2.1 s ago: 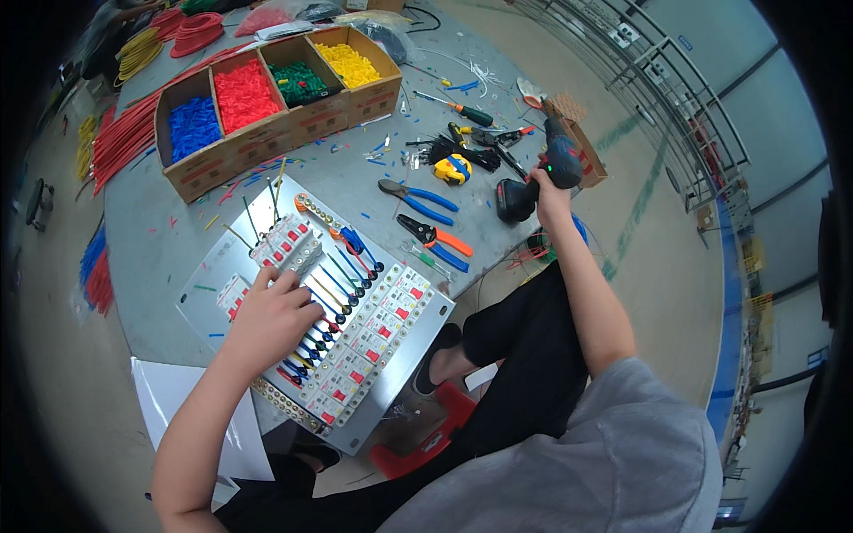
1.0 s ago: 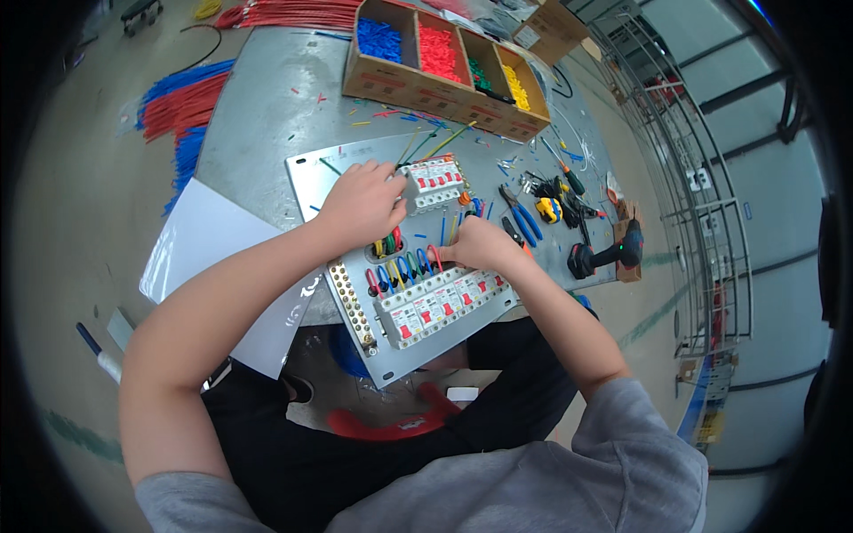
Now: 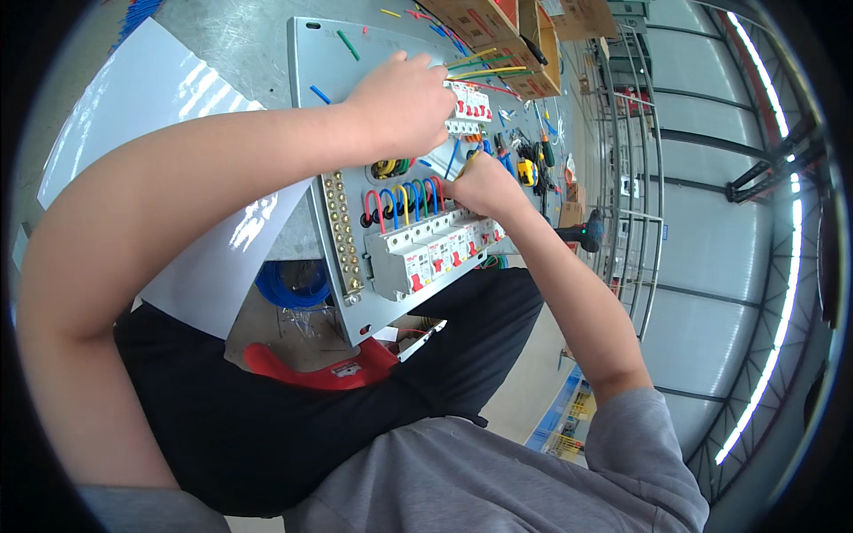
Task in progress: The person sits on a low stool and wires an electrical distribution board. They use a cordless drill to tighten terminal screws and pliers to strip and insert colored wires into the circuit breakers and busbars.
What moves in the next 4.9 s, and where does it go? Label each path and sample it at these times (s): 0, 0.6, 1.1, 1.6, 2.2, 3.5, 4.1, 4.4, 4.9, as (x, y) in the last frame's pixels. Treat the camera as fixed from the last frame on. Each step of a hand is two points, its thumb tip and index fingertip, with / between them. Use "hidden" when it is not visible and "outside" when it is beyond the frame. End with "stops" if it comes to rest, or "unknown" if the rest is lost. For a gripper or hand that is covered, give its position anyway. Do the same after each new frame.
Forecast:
short blue wire: (453, 159) (453, 159) (434, 167) (446, 172) (459, 178) (453, 177) (456, 184) (460, 179) (451, 181)
left hand: (434, 118)/(425, 111) (404, 115)/(406, 97) (423, 182)/(419, 138) (430, 175)/(422, 148) (420, 169)/(429, 158) (430, 170)/(429, 164) (429, 166)/(431, 169) (434, 169)/(436, 170) (427, 167)/(434, 167)
right hand: (431, 189)/(465, 191) (483, 159)/(492, 134) (433, 133)/(429, 137) (447, 145)/(445, 145) (457, 179)/(454, 179) (443, 167)/(432, 173) (451, 181)/(441, 185) (455, 171)/(445, 178) (440, 180)/(437, 188)

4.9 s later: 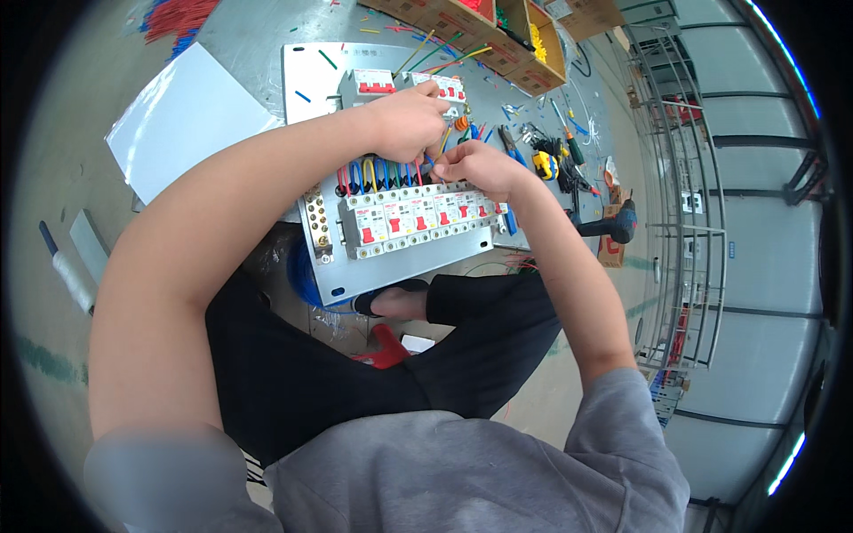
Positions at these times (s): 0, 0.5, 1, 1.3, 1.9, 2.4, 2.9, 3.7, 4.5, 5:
cordless drill: (608, 227) (608, 227) (608, 227) (608, 227) (608, 227) (608, 227) (608, 227) (643, 230) (568, 230) (567, 203)
left hand: (415, 158)/(424, 158) (411, 157)/(418, 153) (409, 153)/(415, 152) (409, 152)/(415, 153) (414, 147)/(416, 144) (420, 150)/(421, 154) (407, 128)/(410, 114) (415, 191)/(414, 190) (421, 187)/(417, 190) (438, 189)/(435, 192)
right hand: (431, 171)/(431, 180) (432, 172)/(433, 180) (427, 175)/(432, 176) (423, 172)/(429, 178) (414, 157)/(424, 173) (422, 160)/(433, 179) (579, 258)/(586, 263) (646, 220)/(641, 206) (582, 266)/(557, 221) (573, 249)/(570, 212)

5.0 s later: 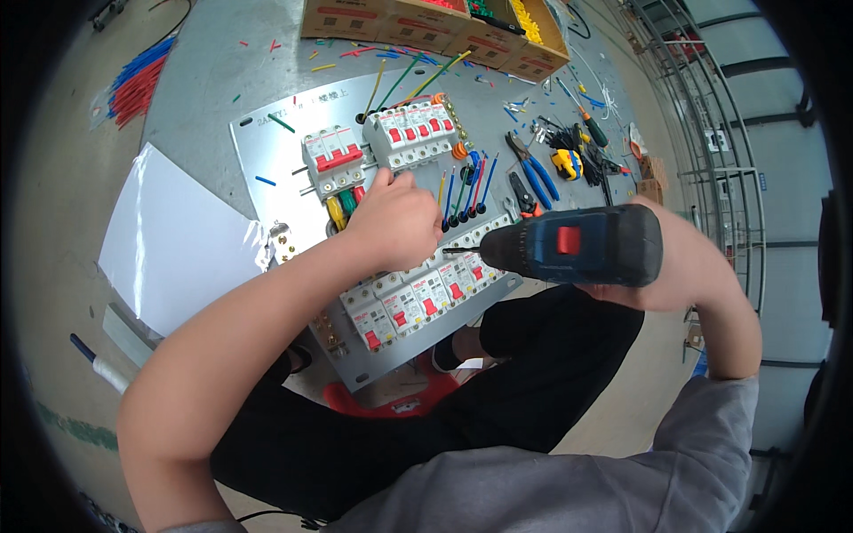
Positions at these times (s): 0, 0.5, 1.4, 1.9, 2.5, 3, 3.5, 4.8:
cordless drill: (576, 248) (548, 239) (621, 207) stops
short yellow wire: (441, 192) (441, 192) (441, 192) (441, 192) (441, 192) (441, 192) hidden (404, 205)
left hand: (427, 235)/(424, 236) (406, 234)/(402, 233) (356, 183)/(377, 148) (363, 173)/(381, 131) (348, 164)/(361, 125) (359, 162)/(370, 123) (366, 161)/(377, 119) (397, 220)/(385, 215)
right hand: (590, 294)/(581, 249) (570, 254)/(570, 224) (614, 195)/(623, 187) (600, 193)/(606, 187) (426, 223)/(466, 228) (416, 212)/(457, 203) (434, 201)/(450, 191) (390, 178)/(391, 167)

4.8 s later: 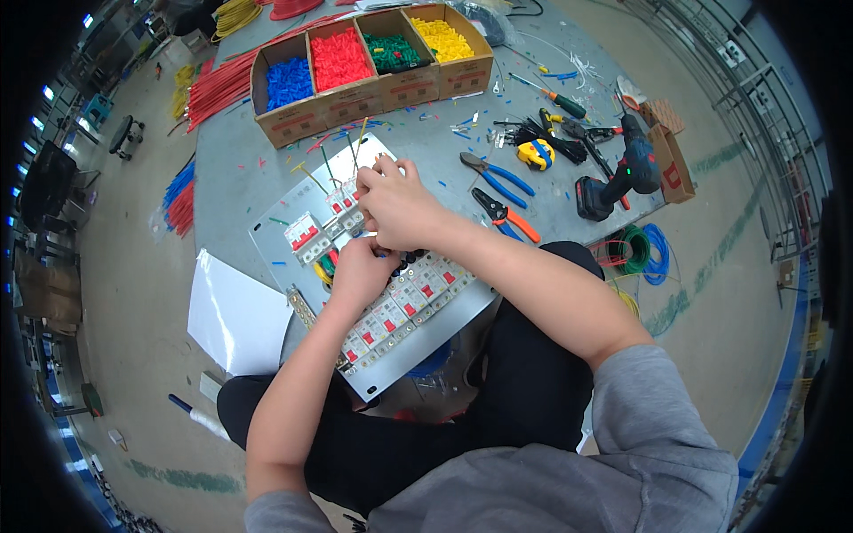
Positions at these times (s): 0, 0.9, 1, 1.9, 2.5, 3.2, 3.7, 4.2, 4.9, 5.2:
short yellow wire: (384, 247) (397, 255) (397, 251) (401, 248) (397, 246) (396, 242) (399, 243) (401, 245) (410, 268) (414, 266)
left hand: (398, 257)/(392, 255) (402, 255)/(398, 249) (399, 256)/(397, 249) (385, 239)/(387, 242) (397, 246)/(400, 243) (395, 240)/(402, 239) (389, 241)/(395, 237) (389, 239)/(397, 235) (403, 261)/(407, 262) (411, 257)/(417, 263)
right hand: (377, 227)/(377, 218) (414, 271)/(413, 261) (399, 260)/(412, 256) (406, 248)/(415, 257) (405, 234)/(412, 246) (404, 234)/(411, 244) (419, 244)/(423, 242) (415, 248)/(421, 246) (469, 243)/(476, 241) (637, 232)/(644, 224)

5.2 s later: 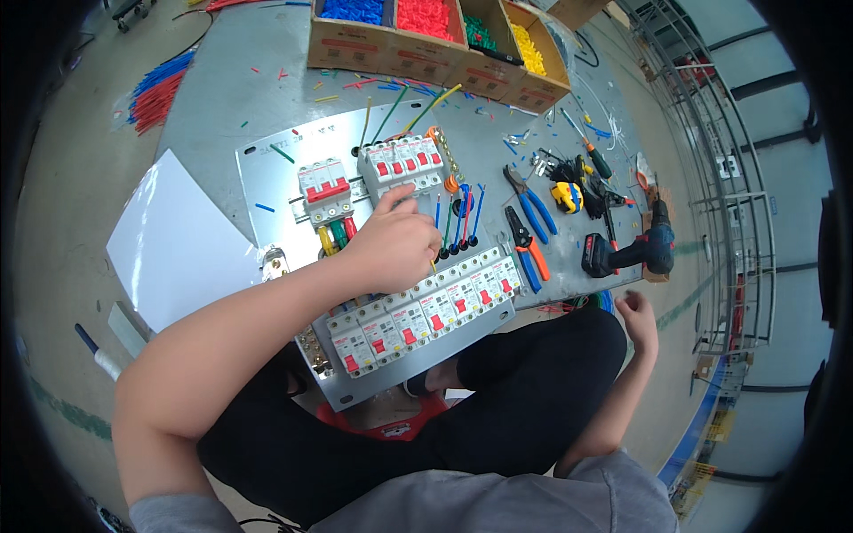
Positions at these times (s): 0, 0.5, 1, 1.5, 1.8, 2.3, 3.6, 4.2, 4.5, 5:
cordless drill: (637, 251) (658, 243) (570, 272) (538, 274) (515, 270) (655, 263) (630, 230) (653, 241) (654, 254) (649, 248)
short yellow wire: (433, 268) (430, 266) hidden hidden hidden hidden (420, 251) stops
left hand: (424, 254)/(425, 262) (421, 258)/(424, 265) (418, 256)/(418, 267) (422, 249)/(422, 263) (419, 251)/(423, 262) (417, 254)/(421, 254) (384, 202)/(385, 195) (406, 251)/(414, 244) (407, 251)/(408, 244) (390, 244)/(390, 241)
right hand: (617, 294)/(623, 288) (661, 229)/(662, 226) (591, 320)/(589, 290) (585, 316)/(577, 282) (580, 301)/(582, 261) (664, 277)/(647, 224) (594, 243)/(598, 237) (620, 244)/(626, 242) (620, 253)/(625, 252) (602, 245)/(612, 239)

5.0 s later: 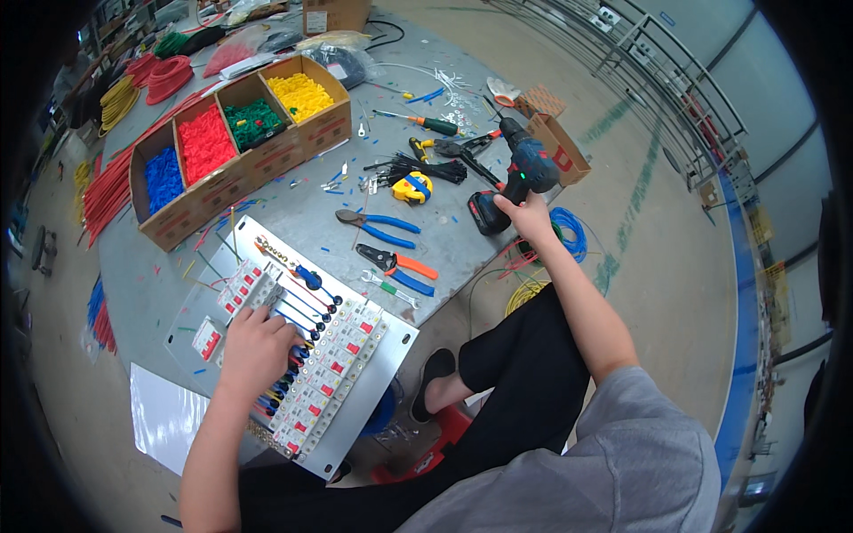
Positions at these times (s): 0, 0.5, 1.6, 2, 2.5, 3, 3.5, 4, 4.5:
short blue wire: (293, 320) (293, 320) (286, 315) (294, 331) (298, 322) (308, 319) (319, 313) (308, 304) (304, 301)
left hand: (288, 343)/(287, 341) (266, 331)/(274, 318) (305, 324)/(273, 296) (304, 322)/(281, 302) (301, 325)/(299, 318) (306, 323)/(309, 313) (307, 316)/(313, 315) (293, 308)/(295, 313) (287, 308)/(295, 306)
right hand: (491, 199)/(503, 184) (503, 240)/(514, 238) (281, 294)/(282, 293) (309, 326)/(308, 324) (313, 327)/(312, 321) (319, 321)/(322, 318) (331, 312)/(337, 311) (312, 297)/(311, 298) (316, 302)/(319, 304)

